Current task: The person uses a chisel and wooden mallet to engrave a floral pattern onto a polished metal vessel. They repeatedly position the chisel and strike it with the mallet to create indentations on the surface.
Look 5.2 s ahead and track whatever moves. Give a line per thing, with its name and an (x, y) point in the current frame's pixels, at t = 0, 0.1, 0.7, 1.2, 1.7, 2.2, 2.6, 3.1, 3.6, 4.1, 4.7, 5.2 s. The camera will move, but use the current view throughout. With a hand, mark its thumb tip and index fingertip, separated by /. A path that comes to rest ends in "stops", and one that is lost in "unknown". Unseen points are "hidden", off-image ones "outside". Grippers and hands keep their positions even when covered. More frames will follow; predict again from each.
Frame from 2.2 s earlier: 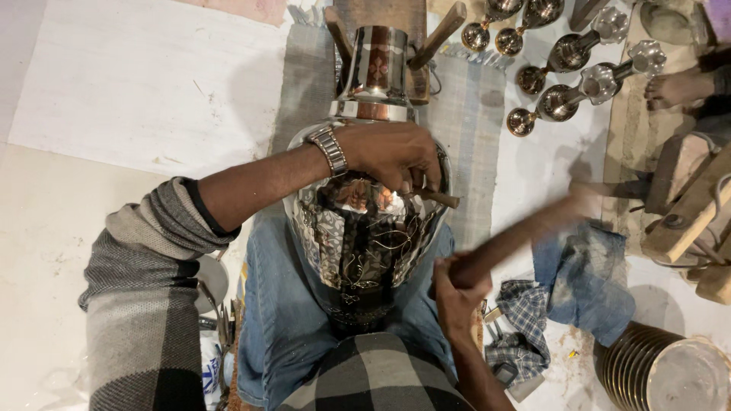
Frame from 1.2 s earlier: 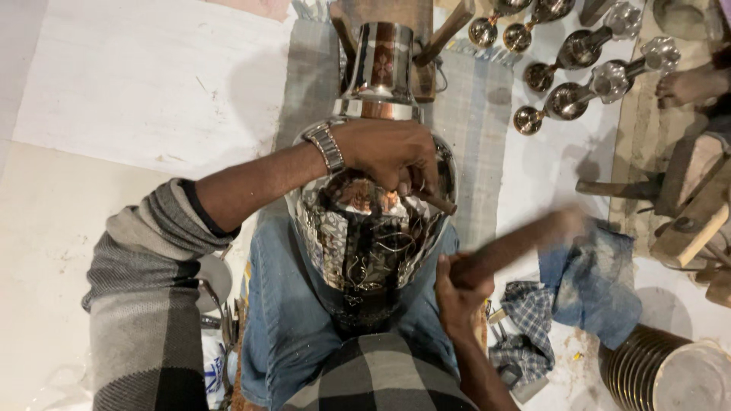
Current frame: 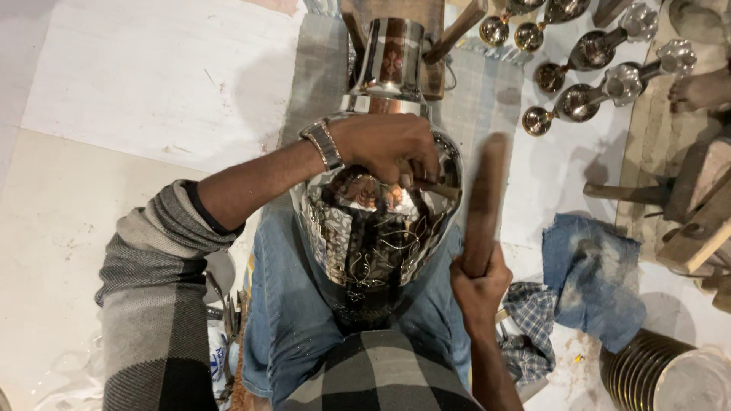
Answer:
small metal chisel: (435, 187) (437, 182) (434, 177) (433, 171) (427, 165) (422, 159) (418, 157) (414, 153) (253, 169) (300, 196) (354, 150) (358, 157)
wooden stick mallet: (484, 208) (557, 241) (541, 215) (565, 213) (474, 173) (500, 152) (470, 144) (518, 117) (499, 226) (479, 242) (429, 134) (371, 113)
left hand: (405, 172)/(410, 173) (403, 172)/(423, 177) (397, 170)/(421, 175) (401, 170)/(422, 171) (385, 169)/(420, 158) (386, 172)/(412, 157) (377, 167)/(407, 150) (374, 162)/(404, 150) (272, 181)/(265, 167) (311, 202)/(302, 183) (370, 173)/(355, 138) (368, 170)/(345, 137)
right hand: (452, 262)/(468, 253) (458, 258)/(476, 249) (463, 256)/(474, 245) (474, 245)/(486, 234) (472, 235)/(481, 229) (477, 222)/(485, 213) (479, 214)/(491, 203) (487, 201)/(495, 187) (452, 255)/(460, 251) (436, 281)/(450, 269) (464, 223)/(466, 192) (470, 119)/(458, 89)

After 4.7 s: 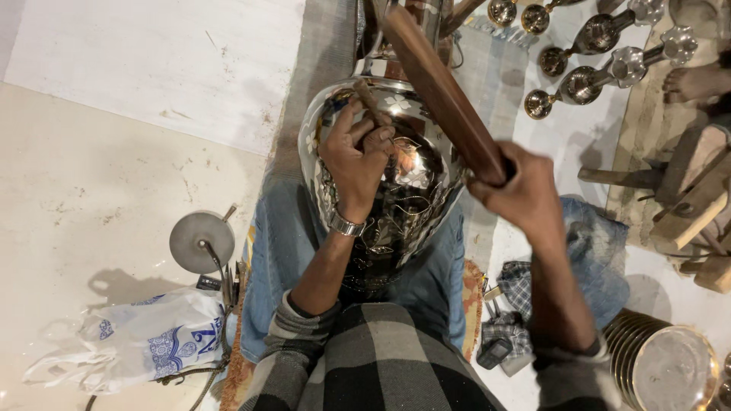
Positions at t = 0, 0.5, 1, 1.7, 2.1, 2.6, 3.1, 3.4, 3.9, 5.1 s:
small metal chisel: (372, 108) (374, 118) (375, 110) (375, 108) (382, 109) (383, 107) (386, 111) (390, 117) (392, 114) (401, 118)
wooden stick mallet: (445, 97) (395, 68) (367, 50) (348, 19) (377, 61) (360, 20) (379, 19) (387, 74) (376, 38) (409, 39)
left hand: (386, 134)/(374, 95) (382, 132)/(363, 96) (381, 133)/(367, 94) (381, 135)/(381, 101) (385, 135)/(385, 103) (385, 134)/(381, 105) (386, 138)/(389, 108) (387, 138)/(392, 111) (387, 139)/(396, 116) (390, 144)/(398, 118)
right hand: (476, 187)/(479, 157) (494, 76)/(483, 46) (455, 69)/(454, 43) (452, 76)/(453, 32) (463, 82)/(462, 55) (457, 86)/(451, 54) (471, 91)/(463, 68) (475, 93)/(469, 74) (468, 94)/(468, 68) (492, 115)/(482, 100)

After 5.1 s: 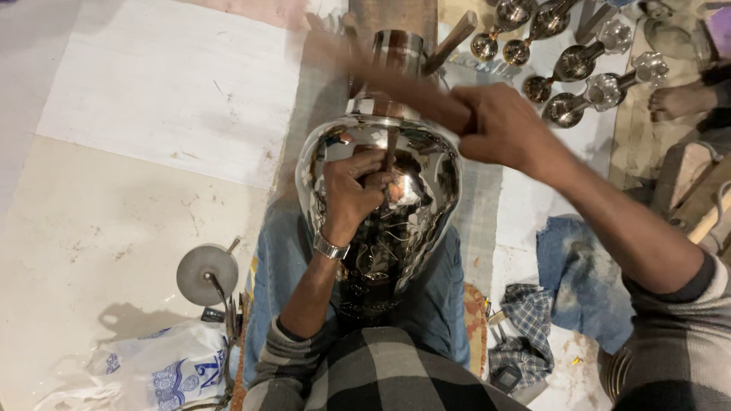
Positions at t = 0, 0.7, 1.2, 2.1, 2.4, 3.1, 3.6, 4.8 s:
small metal chisel: (389, 152) (401, 162) (402, 164) (410, 168) (413, 170) (414, 173) (417, 181) (398, 185)
wooden stick mallet: (391, 83) (409, 120) (430, 127) (455, 119) (486, 112) (469, 157) (466, 171) (499, 146)
left hand: (381, 176)/(387, 152) (386, 175)/(397, 158) (390, 180)/(400, 158) (392, 179)/(407, 166) (390, 183)/(406, 168) (381, 183)/(403, 179) (375, 183)/(404, 178) (366, 190)/(395, 180)
right hand: (471, 146)/(461, 133) (485, 165)/(482, 148) (494, 183)/(488, 156) (491, 197)/(493, 179) (492, 207)/(497, 196) (489, 222)/(494, 208) (485, 233)/(493, 225) (484, 227)/(493, 208)

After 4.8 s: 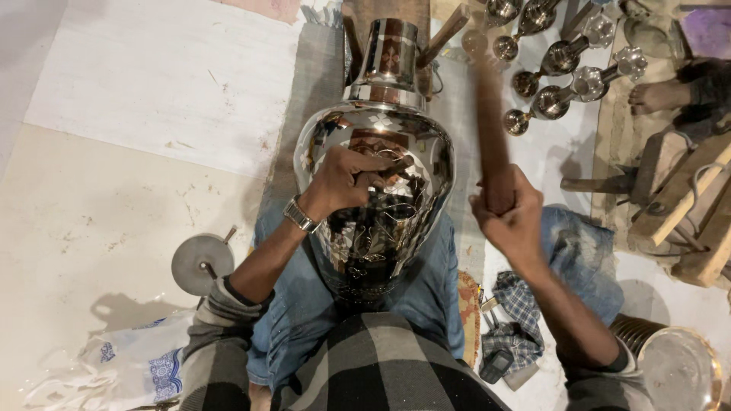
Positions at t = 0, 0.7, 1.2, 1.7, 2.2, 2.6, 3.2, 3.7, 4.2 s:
small metal chisel: (395, 169) (386, 167) (376, 166) (287, 162) (375, 111) (401, 117) (409, 122) (412, 130) (405, 133)
wooden stick mallet: (492, 128) (458, 99) (378, 113) (526, 126) (462, 259) (466, 195) (460, 137) (466, 129) (445, 104)
left hand: (364, 174)/(392, 164) (360, 179)/(381, 162) (360, 180)/(370, 163) (309, 169)/(294, 154) (378, 132)/(380, 111) (375, 139)/(392, 108) (374, 142)/(401, 116) (386, 147)/(402, 133) (381, 147)/(396, 134)
right hand: (478, 206)/(487, 188) (473, 193)/(478, 170) (456, 184)/(458, 159) (460, 197)/(471, 190) (444, 294)/(449, 288) (441, 258)/(455, 235) (469, 218)/(475, 189) (478, 199)/(485, 179) (470, 184)/(477, 162)

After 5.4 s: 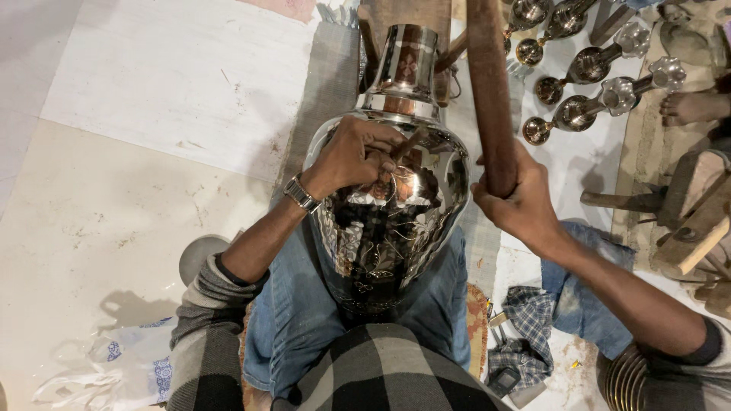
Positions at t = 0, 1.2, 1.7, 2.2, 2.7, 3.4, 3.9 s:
small metal chisel: (408, 145) (398, 149) (391, 146) (386, 146) (381, 145) (374, 154) (367, 155)
wooden stick mallet: (490, 91) (426, 108) (422, 82) (452, 74) (395, 110) (374, 118) (368, 118)
left hand: (384, 158)/(406, 143) (380, 166)/(397, 151) (381, 167)/(390, 145) (372, 168)/(385, 148) (370, 172)/(380, 146) (368, 172)/(377, 157) (362, 176)/(367, 153)
right hand: (486, 195)/(495, 171) (486, 185)/(485, 155) (479, 172)/(486, 148) (481, 167)/(484, 145) (466, 168)/(462, 147) (450, 163)/(445, 135) (453, 151)/(447, 129)

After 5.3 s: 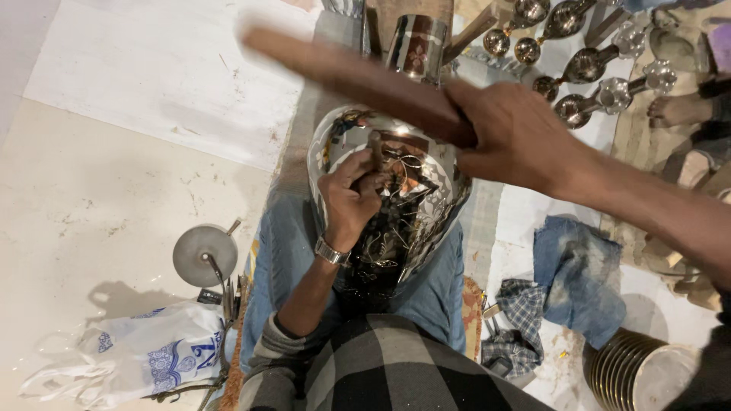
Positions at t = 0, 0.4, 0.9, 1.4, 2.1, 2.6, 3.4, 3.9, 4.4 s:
small metal chisel: (376, 153) (377, 163) (376, 162) (375, 163) (383, 171) (303, 168) (415, 107) (440, 138) (447, 151)
wooden stick mallet: (361, 87) (383, 134) (361, 108) (350, 87) (358, 107) (527, 123) (479, 246) (487, 226) (553, 164)
left hand: (368, 173)/(375, 149) (369, 174)/(377, 154) (365, 181)/(371, 154) (368, 182)/(375, 159) (373, 188)/(379, 160) (323, 173)/(314, 164) (413, 132)/(416, 104) (407, 149)/(432, 139) (416, 151)/(447, 142)
right hand: (454, 143)/(450, 115) (460, 162)/(455, 137) (455, 162)/(448, 137) (450, 163)/(447, 139) (454, 168)/(450, 157) (474, 203)/(495, 184) (441, 291)/(451, 286) (449, 271)/(457, 265) (491, 224)/(503, 222)

